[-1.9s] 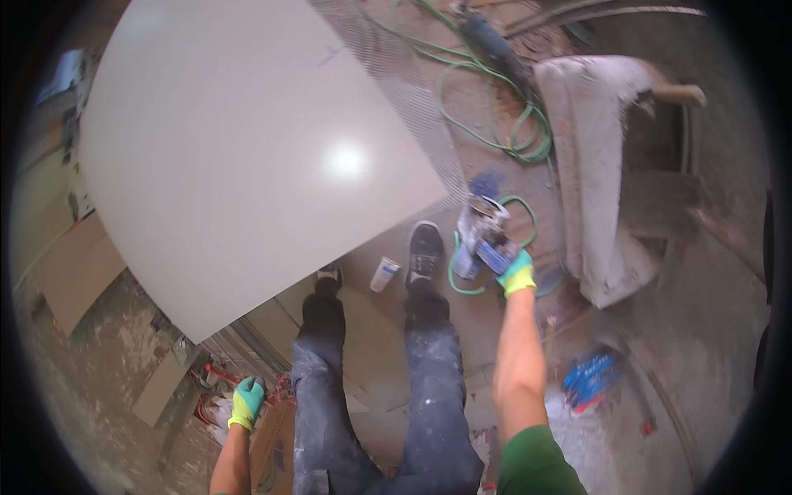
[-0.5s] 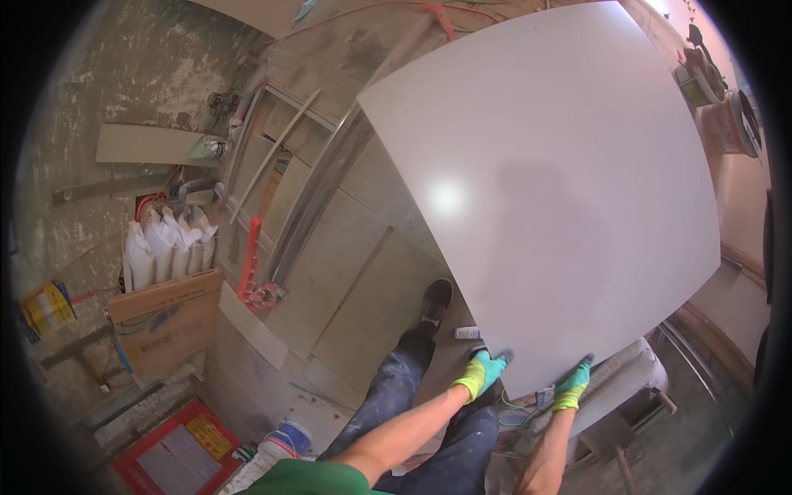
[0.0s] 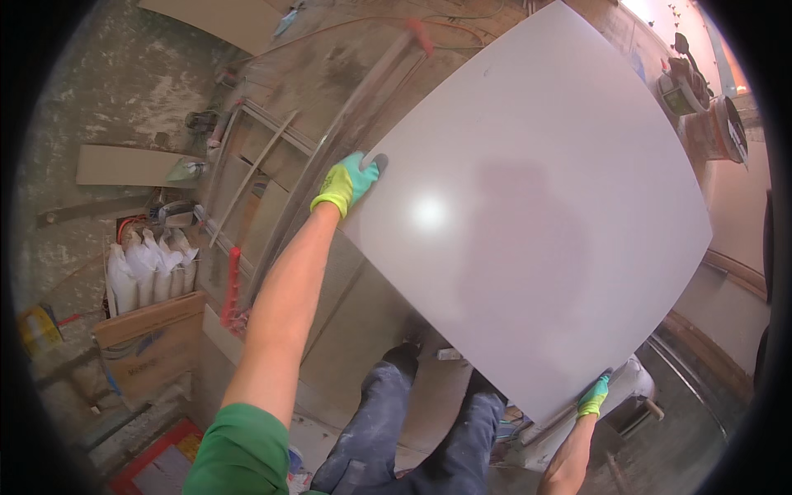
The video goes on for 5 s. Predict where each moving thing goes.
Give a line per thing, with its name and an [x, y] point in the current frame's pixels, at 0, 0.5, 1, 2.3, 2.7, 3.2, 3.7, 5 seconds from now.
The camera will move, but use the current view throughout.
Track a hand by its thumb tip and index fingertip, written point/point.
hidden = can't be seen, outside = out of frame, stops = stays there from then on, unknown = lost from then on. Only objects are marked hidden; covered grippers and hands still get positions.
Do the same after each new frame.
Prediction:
large pale square tile: [532, 210] [563, 245] [569, 231] [409, 312] [392, 313] [397, 315] [354, 308] [375, 308]
left hand: [373, 162]/[358, 155] [377, 222]/[371, 238] [358, 311]/[359, 321] [277, 456]/[295, 465] [271, 451]/[289, 459] [293, 453]/[301, 456] [219, 457]/[232, 446] [351, 451]/[353, 433]
right hand: [609, 369]/[597, 361] [696, 353]/[684, 360] [752, 236]/[751, 255] [513, 111]/[528, 116] [474, 113]/[512, 122] [484, 150]/[496, 148] [390, 170]/[423, 170] [465, 223]/[458, 221]

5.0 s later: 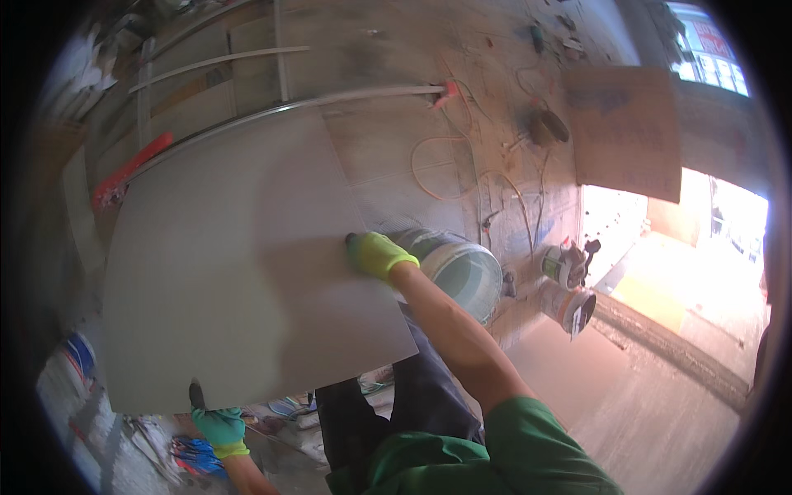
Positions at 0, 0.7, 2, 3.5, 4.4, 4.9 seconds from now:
large pale square tile: [241, 260] [229, 271] [249, 246] [240, 228] [238, 223] [240, 220]
left hand: [195, 392]/[200, 375] [290, 401]/[293, 381] [307, 333]/[317, 335] [296, 334]/[304, 327] [293, 331]/[299, 323] [292, 331]/[296, 323]
right hand: [364, 254]/[359, 248] [409, 259]/[399, 247] [300, 80]/[305, 82] [329, 113]/[335, 119] stops

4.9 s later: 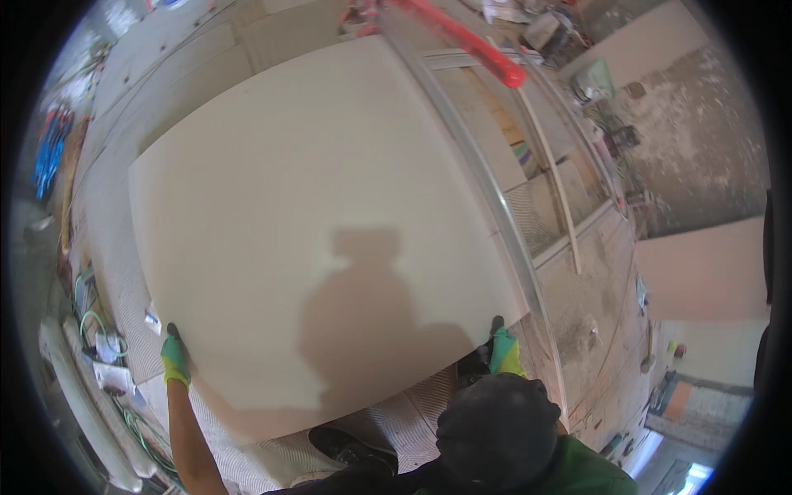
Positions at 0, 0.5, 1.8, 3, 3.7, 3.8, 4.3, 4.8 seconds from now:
large pale square tile: [316, 229] [313, 228] [303, 240] [302, 235] [303, 228] [308, 221] [338, 242] [338, 242]
red tile cutter lever handle: [452, 27] [452, 27] hidden hidden [555, 179] [573, 224] [591, 282] [579, 232]
left hand: [170, 323]/[183, 325] [196, 382]/[190, 388] [226, 419]/[237, 416] [226, 416]/[236, 413] [217, 406]/[230, 410] [222, 403]/[229, 415] [214, 243]/[204, 240] [219, 238]/[204, 222]
right hand: [498, 321]/[485, 336] [476, 319]/[470, 325] [481, 61]/[477, 43] [514, 85]/[504, 51] [622, 250]/[627, 205] [626, 296]/[637, 252] [630, 364]/[648, 323] [638, 380]/[643, 339]

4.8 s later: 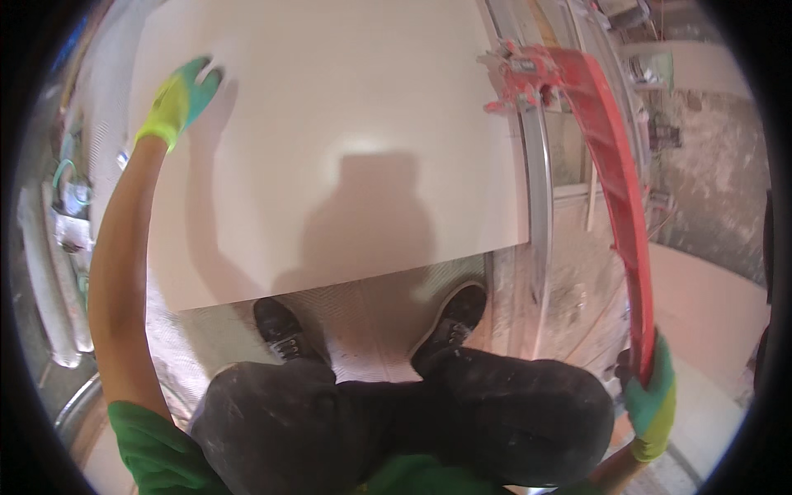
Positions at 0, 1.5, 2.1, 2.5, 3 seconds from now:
large pale square tile: [334, 111] [359, 97] [354, 175] [353, 174] [353, 181]
red tile cutter lever handle: [615, 173] [626, 211] [630, 178] stops
left hand: [212, 74]/[203, 60] outside [143, 292]/[145, 283] stops
right hand: [632, 374]/[649, 328] [676, 249]/[643, 252] [628, 285]/[633, 262] [624, 279]/[632, 265] [633, 288]/[635, 264]

